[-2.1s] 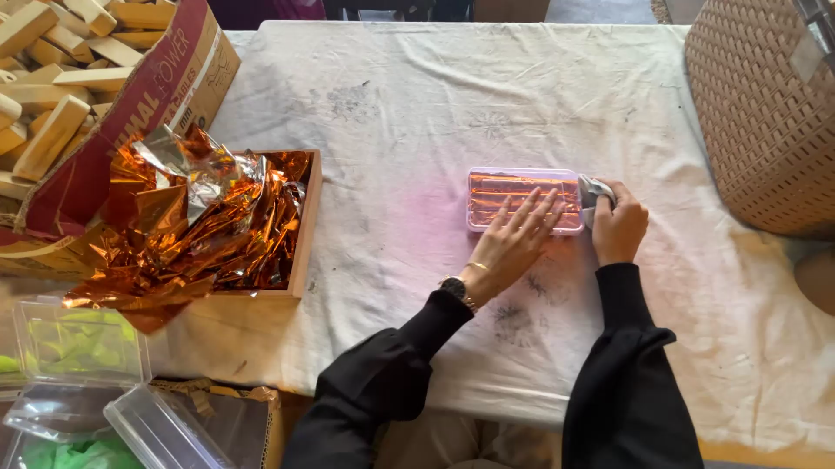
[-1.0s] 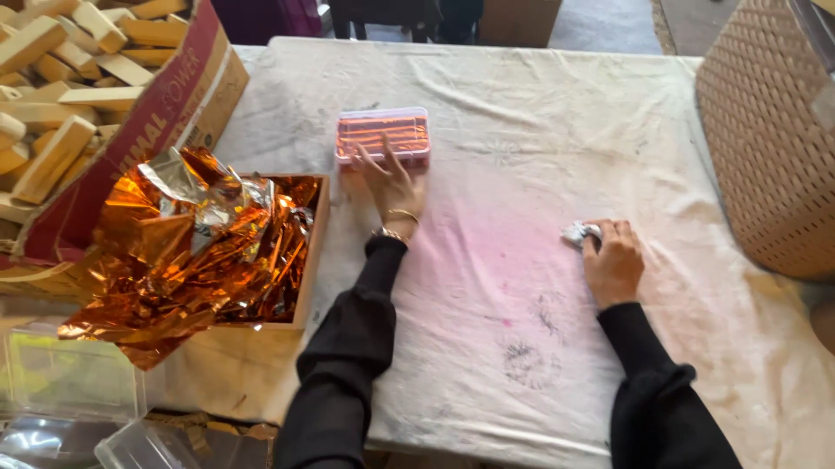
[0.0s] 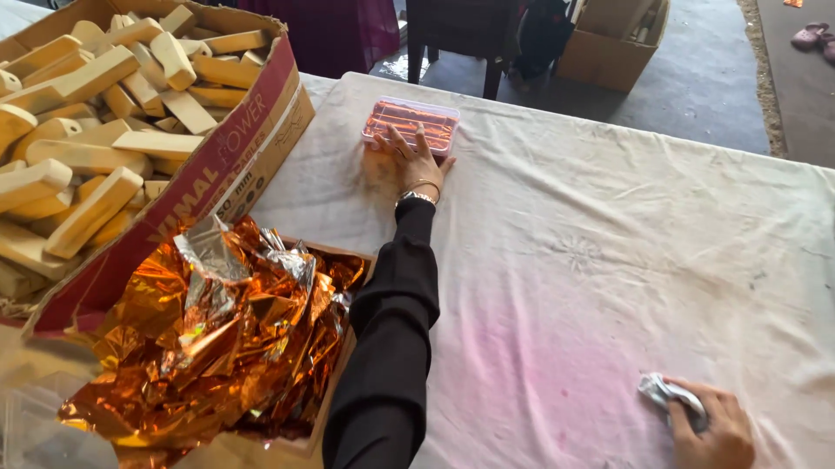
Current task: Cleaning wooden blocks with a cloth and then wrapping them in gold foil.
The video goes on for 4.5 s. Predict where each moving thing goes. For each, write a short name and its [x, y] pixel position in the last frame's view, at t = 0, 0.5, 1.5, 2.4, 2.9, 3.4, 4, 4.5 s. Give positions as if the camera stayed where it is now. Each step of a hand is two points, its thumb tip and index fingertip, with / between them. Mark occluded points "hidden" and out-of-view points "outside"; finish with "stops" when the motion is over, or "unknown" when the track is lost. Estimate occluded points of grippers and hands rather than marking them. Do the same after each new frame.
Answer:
clear plastic box of foil-wrapped blocks: [411, 129] [386, 73] [370, 78] [351, 87] [376, 152] stops
small white cloth: [668, 395] [679, 389] [679, 399] [664, 385] [688, 388] [710, 427] [693, 430] [653, 438]
left hand: [454, 159]/[417, 122] [428, 111]/[392, 75] [418, 120]/[393, 88] [425, 147]/[417, 130] [646, 349]/[617, 291] outside outside/[665, 455] outside/[631, 414]
right hand: [673, 399]/[677, 383] [682, 396]/[683, 375] [682, 407]/[681, 387] [667, 391]/[670, 372] [691, 392]/[692, 378] [713, 428]/[725, 405] [698, 432]/[716, 428] [656, 451]/[666, 443]

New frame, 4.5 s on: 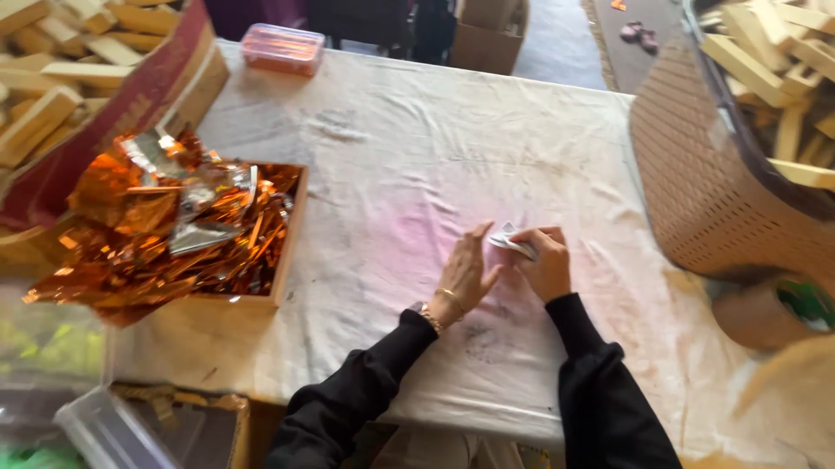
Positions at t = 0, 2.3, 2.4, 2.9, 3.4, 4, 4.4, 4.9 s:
small white cloth: [510, 241] [525, 244] [521, 237] [483, 214] [478, 214] [493, 218] [506, 233] [544, 227]
slotted wooden block: hidden hidden [708, 63] [488, 238] [492, 247] [487, 230] stops
slotted wooden block: hidden hidden [693, 44] [449, 213] [465, 213] [486, 214] stops
left hand: [502, 267]/[487, 218] [515, 242]/[494, 227] [509, 237]/[487, 227] [471, 218]/[455, 221] [474, 215]/[457, 213] [503, 229]/[477, 208] [506, 224]/[496, 195] [461, 237]/[462, 216]
right hand: [514, 251]/[516, 240] [726, 148]/[741, 120] [676, 161]/[688, 135] [495, 247]/[499, 234] [500, 252]/[493, 233] [494, 243]/[504, 198] [516, 237]/[514, 216] [561, 222]/[563, 209]

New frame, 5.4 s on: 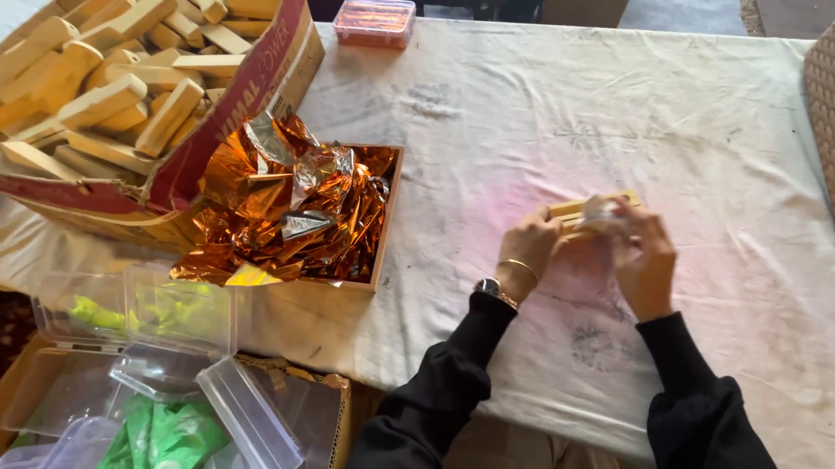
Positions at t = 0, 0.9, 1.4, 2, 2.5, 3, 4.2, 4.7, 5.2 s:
small white cloth: [604, 215] [603, 213] [606, 212] [602, 213] [607, 210] [621, 211] [582, 225] [604, 222] [601, 217]
slotted wooden block: [587, 227] [615, 218] [620, 218] [596, 219] [605, 218] stops
left hand: [562, 239]/[554, 230] [569, 240]/[558, 213] [570, 241]/[556, 212] [561, 240]/[548, 207] [565, 241]/[555, 208] [565, 240]/[556, 207] [562, 240]/[555, 206] [562, 241]/[556, 210] [561, 240]/[556, 219]
right hand: [617, 227]/[616, 206] [619, 232]/[604, 219] [615, 232]/[603, 220] [607, 227]/[601, 219] [615, 229]/[602, 218] [619, 230]/[611, 222] [590, 240]/[580, 230] [606, 237]/[597, 227] [611, 237]/[594, 224]

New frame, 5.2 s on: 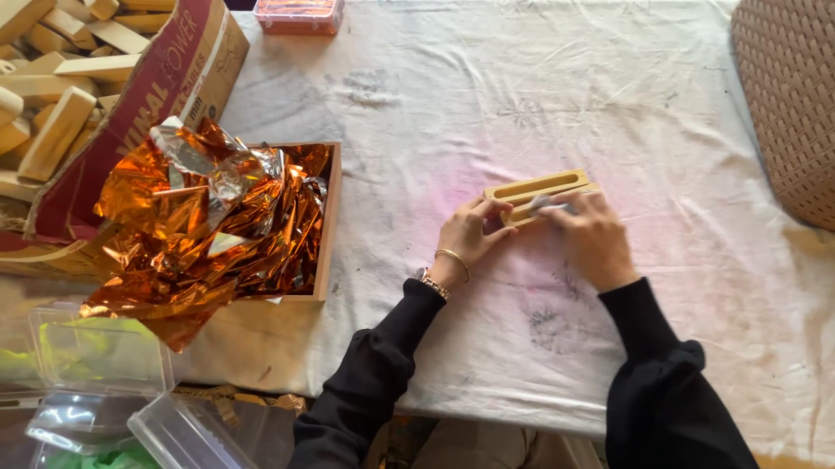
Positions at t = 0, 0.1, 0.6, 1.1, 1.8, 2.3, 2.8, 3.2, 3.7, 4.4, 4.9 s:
small white cloth: [548, 203] [559, 196] [565, 198] [566, 198] [540, 205] [553, 200] [560, 198] [557, 200] [563, 199] [538, 212] [550, 208]
right hand: [559, 222]/[542, 211] [567, 213]/[559, 195] [574, 214]/[564, 205] [574, 215]/[565, 205] [551, 225]/[544, 214] [564, 217]/[551, 207] [567, 218]/[557, 207] [567, 220]/[556, 208] [573, 217]/[563, 206] [550, 226]/[539, 214] [559, 226]/[548, 211]

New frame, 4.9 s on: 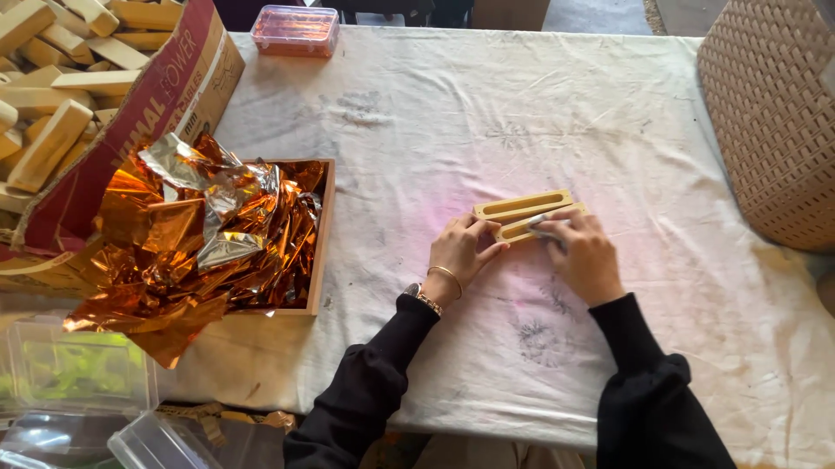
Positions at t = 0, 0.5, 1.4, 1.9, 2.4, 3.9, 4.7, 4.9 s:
small white cloth: [538, 225] [552, 217] [513, 231] [512, 231] [508, 230] [557, 210] [506, 226] [535, 216]
right hand: [546, 242]/[536, 228] [561, 235]/[551, 222] [530, 245]/[521, 234] [528, 248]/[515, 236] [525, 245]/[516, 235] [565, 226]/[551, 208] [525, 246]/[507, 223] [551, 231]/[535, 213]

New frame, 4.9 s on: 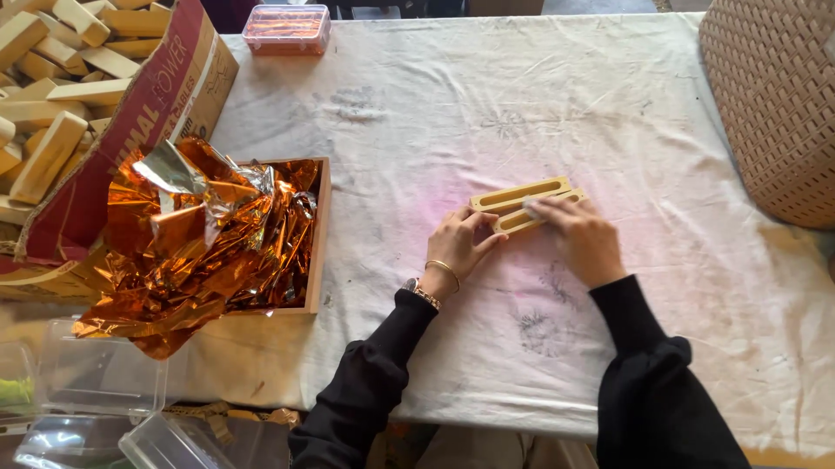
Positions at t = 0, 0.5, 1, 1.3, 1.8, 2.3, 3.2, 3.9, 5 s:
small white cloth: [532, 207] [531, 207] [520, 212] [525, 214] [537, 206] [530, 206] [555, 199] [516, 213] [505, 215]
left hand: [504, 237]/[491, 220] [504, 236]/[490, 220] [503, 236]/[491, 220] [504, 236]/[492, 219] [505, 235]/[491, 217] [505, 235]/[492, 217] [488, 234]/[488, 202] [493, 233]/[493, 219] [499, 229]/[498, 219]
right hand: [549, 222]/[532, 205] [544, 224]/[526, 208] [542, 226]/[520, 211] [544, 227]/[521, 208] [554, 220]/[531, 203] [546, 220]/[526, 208] [570, 216]/[551, 196] [532, 230]/[516, 213] [532, 231]/[512, 213]

